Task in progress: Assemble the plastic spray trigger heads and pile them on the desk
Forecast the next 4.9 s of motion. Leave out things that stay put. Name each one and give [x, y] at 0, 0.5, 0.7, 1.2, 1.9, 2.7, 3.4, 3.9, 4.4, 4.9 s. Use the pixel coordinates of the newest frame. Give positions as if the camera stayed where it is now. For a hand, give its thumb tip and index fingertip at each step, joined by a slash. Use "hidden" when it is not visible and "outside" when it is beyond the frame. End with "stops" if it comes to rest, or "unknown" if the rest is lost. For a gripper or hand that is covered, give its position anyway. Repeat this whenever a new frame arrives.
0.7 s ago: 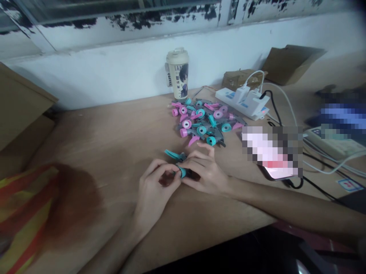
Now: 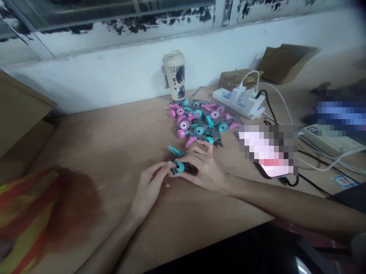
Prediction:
teal and grey spray trigger head: [180, 161] [176, 164] [171, 160] [135, 145] stops
teal and grey spray trigger head: [199, 132] [199, 132] [199, 132] [199, 132] [200, 132] [179, 158] [183, 153] [186, 148] [183, 159] [184, 161]
small white gasket disc: hidden hidden hidden hidden hidden [181, 163] [182, 158] [186, 152] hidden hidden
left hand: [171, 165]/[175, 170] [181, 177]/[175, 163] [172, 168]/[170, 159] [136, 153]/[132, 148] [152, 157]/[150, 149] [178, 169]/[178, 158] [187, 165]/[186, 155] [173, 155]/[173, 152] [186, 165]/[182, 160] [182, 168]/[180, 164]
right hand: [178, 172]/[178, 165] [177, 174]/[177, 165] [174, 179]/[175, 159] [189, 149]/[191, 144] [202, 134]/[193, 127] [184, 165]/[177, 159] [187, 160]/[181, 155] [186, 154]/[185, 149] [183, 165]/[181, 159] [183, 168]/[178, 164]

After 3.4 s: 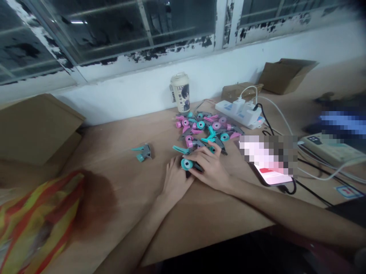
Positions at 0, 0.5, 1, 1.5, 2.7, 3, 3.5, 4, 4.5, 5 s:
small white gasket disc: [186, 164] [189, 159] hidden hidden hidden hidden [178, 162] [185, 162] stops
left hand: [191, 170]/[190, 161] [178, 161]/[178, 158] [189, 170]/[186, 166] [186, 173]/[185, 169] [184, 169]/[185, 167] [184, 169]/[184, 167] [174, 162]/[175, 163] [179, 162]/[182, 161] [181, 164]/[182, 163] [183, 167]/[183, 165]
right hand: [190, 166]/[185, 161] [189, 161]/[188, 156] [187, 170]/[185, 164] [187, 173]/[183, 169] [187, 171]/[183, 167] [188, 171]/[184, 166] [184, 171]/[184, 163] stops

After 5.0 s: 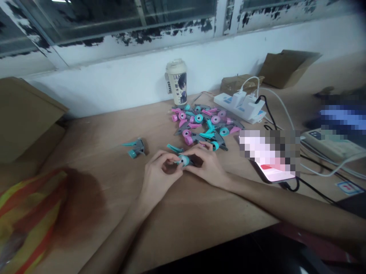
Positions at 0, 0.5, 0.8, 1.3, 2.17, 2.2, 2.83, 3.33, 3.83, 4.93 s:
teal and grey spray trigger head: [137, 148] [137, 148] [137, 148] [137, 148] [137, 148] [137, 148] [137, 148] [137, 148] [113, 153] [123, 153]
teal and grey spray trigger head: [183, 157] [183, 157] [184, 157] [185, 157] [182, 159] [182, 159] [139, 144] [131, 141] [137, 144] [140, 147]
pink and grey spray trigger head: [193, 141] [193, 141] [193, 141] [193, 141] [193, 141] [193, 141] [193, 141] [193, 141] [193, 141] [182, 158]
left hand: [179, 165]/[179, 162] [179, 165]/[178, 164] [179, 166]/[179, 165] [180, 165]/[181, 164] [186, 168]/[181, 161] [185, 167]/[181, 161] [140, 146]/[136, 145] [127, 147]/[120, 145] [150, 149]/[148, 142] [181, 162]/[176, 155]
right hand: [181, 167]/[182, 159] [183, 165]/[182, 159] [183, 164]/[182, 159] [183, 163]/[182, 159] [184, 164]/[181, 159] [184, 165]/[181, 158] [179, 173]/[180, 158] [178, 176]/[180, 160] [179, 173]/[181, 162] [181, 173]/[179, 151]

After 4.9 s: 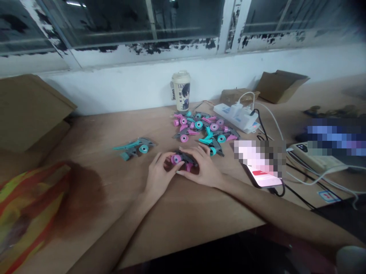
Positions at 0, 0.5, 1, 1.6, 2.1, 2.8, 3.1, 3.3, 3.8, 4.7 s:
pink and grey spray trigger head: [182, 160] [185, 167] [186, 174] [187, 177] [186, 176] [186, 172] stops
small white gasket disc: hidden hidden hidden hidden hidden hidden [171, 159] [172, 157] [180, 163] [181, 164]
left hand: [181, 163]/[177, 157] [184, 166]/[181, 161] [180, 164]/[181, 166] [181, 174]/[181, 166] [180, 173]/[182, 165] [180, 167]/[180, 170] [170, 160]/[170, 162] [169, 157]/[170, 161] [179, 164]/[177, 167] [180, 167]/[179, 165]
right hand: [180, 173]/[180, 153] [185, 166]/[179, 159] [179, 176]/[182, 165] [179, 181]/[176, 170] [178, 180]/[179, 170] [180, 172]/[179, 166] [177, 173]/[180, 164] [179, 170]/[182, 159] [179, 171]/[182, 159] [181, 171]/[183, 164]

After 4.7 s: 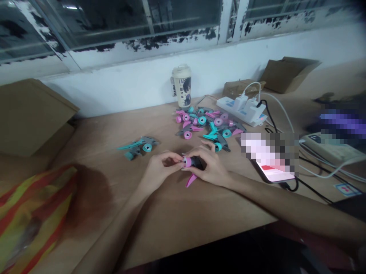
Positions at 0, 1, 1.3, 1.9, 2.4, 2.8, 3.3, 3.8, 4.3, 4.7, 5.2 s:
pink and grey spray trigger head: [192, 167] [191, 165] [191, 165] [191, 165] [188, 165] [155, 143] [137, 141] [150, 138] stops
pink and grey spray trigger head: [188, 133] [188, 133] [188, 133] [188, 133] [188, 133] [188, 133] [188, 133] [188, 133] [186, 134] [189, 148] [194, 151]
left hand: [185, 165]/[183, 162] [184, 162]/[186, 161] [182, 160]/[185, 160] [183, 165]/[184, 166] [187, 165]/[182, 157] [152, 142]/[150, 138] [133, 143]/[125, 144] [180, 150]/[179, 146] [187, 139]/[181, 135] [185, 149]/[184, 153] [187, 154]/[190, 157]
right hand: [186, 168]/[188, 161] [185, 168]/[193, 159] [185, 168]/[192, 157] [185, 169]/[192, 158] [184, 169]/[188, 159] [184, 166]/[187, 148] [184, 165]/[188, 153] [180, 188]/[182, 187] [190, 155]/[191, 154] [188, 161]/[187, 145] [190, 156]/[192, 150]

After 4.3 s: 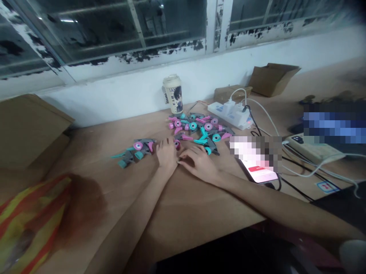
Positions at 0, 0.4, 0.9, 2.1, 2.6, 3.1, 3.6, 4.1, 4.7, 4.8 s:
pink and grey spray trigger head: [178, 141] [178, 155] [184, 158] [177, 160] [182, 158] [183, 157] [179, 159] stops
small white gasket disc: hidden hidden hidden hidden hidden [170, 156] [179, 161] stops
left hand: [178, 145]/[174, 142] [175, 157]/[175, 160] [178, 160]/[181, 163] [178, 166]/[179, 164] [177, 165]/[176, 165] [167, 161]/[169, 164] [177, 162]/[174, 168] [176, 164]/[177, 164] stops
right hand: [180, 162]/[181, 160] [178, 167]/[177, 152] [179, 163]/[182, 157] [178, 168]/[175, 163] [181, 164]/[179, 160] [181, 163]/[182, 158] [179, 165]/[179, 158] stops

